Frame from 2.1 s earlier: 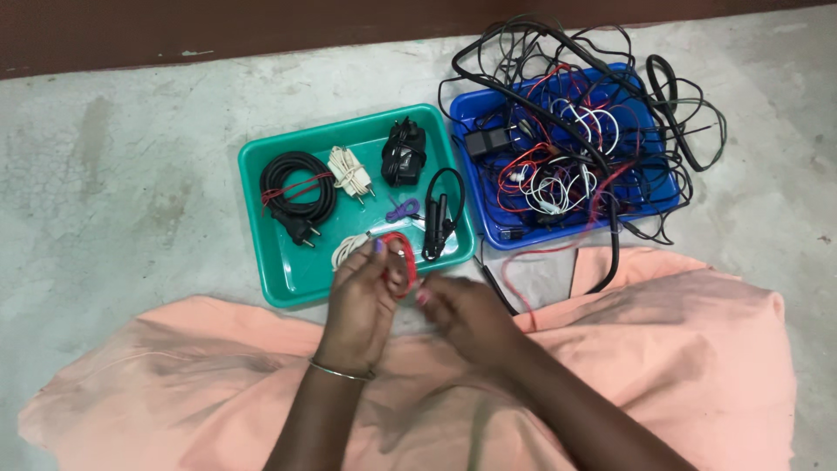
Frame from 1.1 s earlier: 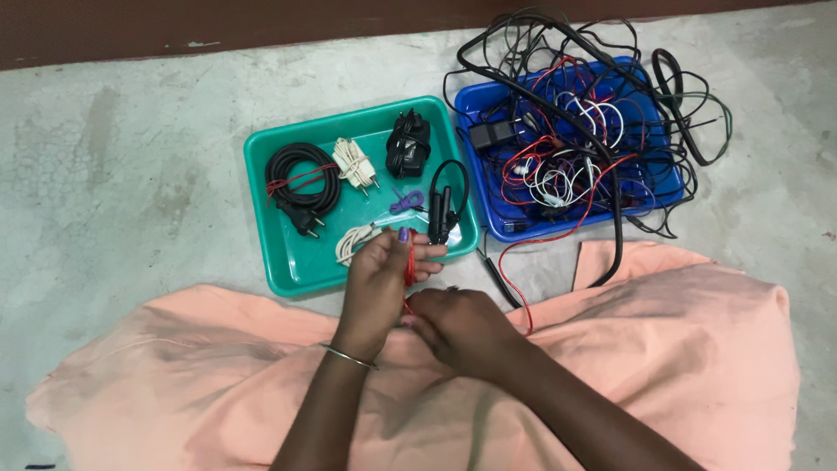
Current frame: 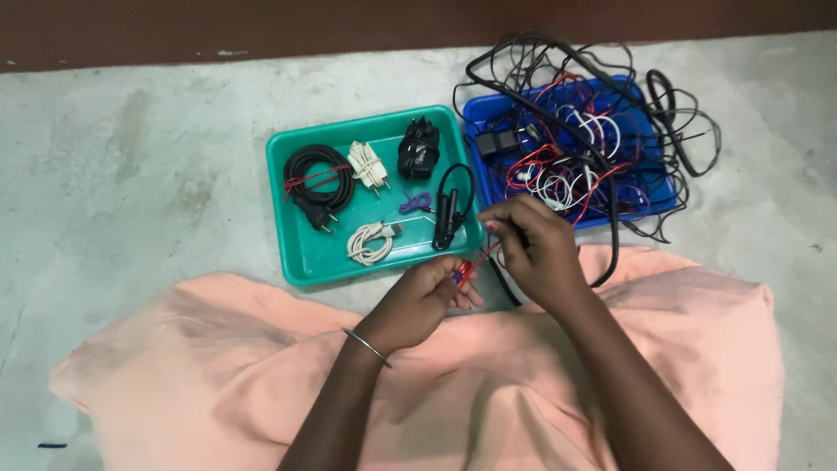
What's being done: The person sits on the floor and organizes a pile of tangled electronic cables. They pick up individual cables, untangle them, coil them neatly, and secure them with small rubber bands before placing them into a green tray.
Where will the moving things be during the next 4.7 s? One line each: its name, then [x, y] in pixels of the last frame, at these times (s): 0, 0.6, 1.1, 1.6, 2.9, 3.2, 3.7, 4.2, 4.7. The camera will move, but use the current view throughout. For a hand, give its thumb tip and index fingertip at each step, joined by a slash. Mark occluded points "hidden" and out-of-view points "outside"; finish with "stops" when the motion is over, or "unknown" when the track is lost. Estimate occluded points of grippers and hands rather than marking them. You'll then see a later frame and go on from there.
thin red cable: [464, 271] [446, 246] [455, 240] [443, 252] [423, 160] [432, 158] [444, 162] [430, 143] [410, 104]
left hand: [458, 273]/[471, 283] [435, 264]/[434, 255] [442, 255]/[447, 245] [425, 273]/[430, 259] [420, 168]/[432, 178] [421, 151]/[437, 155] [425, 147]/[448, 150] [427, 143]/[443, 127] [410, 127]/[420, 106]
right hand: [496, 222]/[483, 215] [448, 245]/[455, 221] [451, 244]/[462, 215] [456, 231]/[470, 228] [451, 152]/[454, 150] [436, 186]/[435, 149] [454, 193]/[452, 181] [448, 182]/[437, 198] [458, 151]/[449, 162]

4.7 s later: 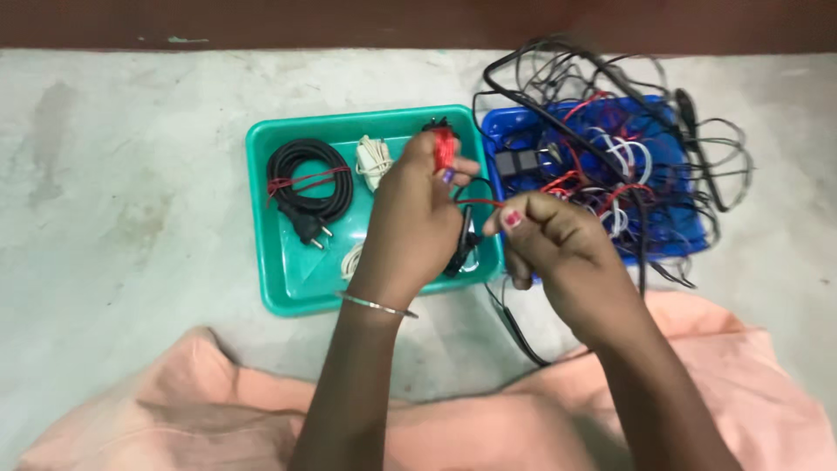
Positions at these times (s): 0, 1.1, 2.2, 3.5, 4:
thin red cable: [445, 150] [529, 283] [468, 236] [492, 273] [459, 261]
left hand: [441, 180]/[456, 152] [537, 311]/[537, 287] [478, 243]/[487, 241] [508, 282]/[507, 283] [468, 275]/[478, 265]
right hand: [507, 223]/[494, 237] [573, 245]/[576, 233] [457, 436]/[450, 370] outside [496, 377]/[495, 362]

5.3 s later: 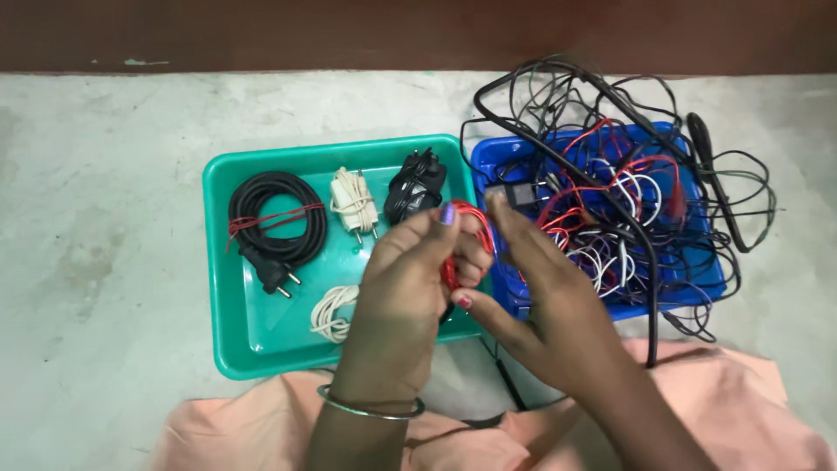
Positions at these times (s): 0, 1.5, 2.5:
thin red cable: [466, 233] [472, 237] [482, 244]
left hand: [449, 212]/[476, 229] [469, 254]/[489, 246] [476, 252]/[505, 255]
right hand: [461, 301]/[496, 193] [503, 237]/[487, 213] [499, 241]/[473, 210]

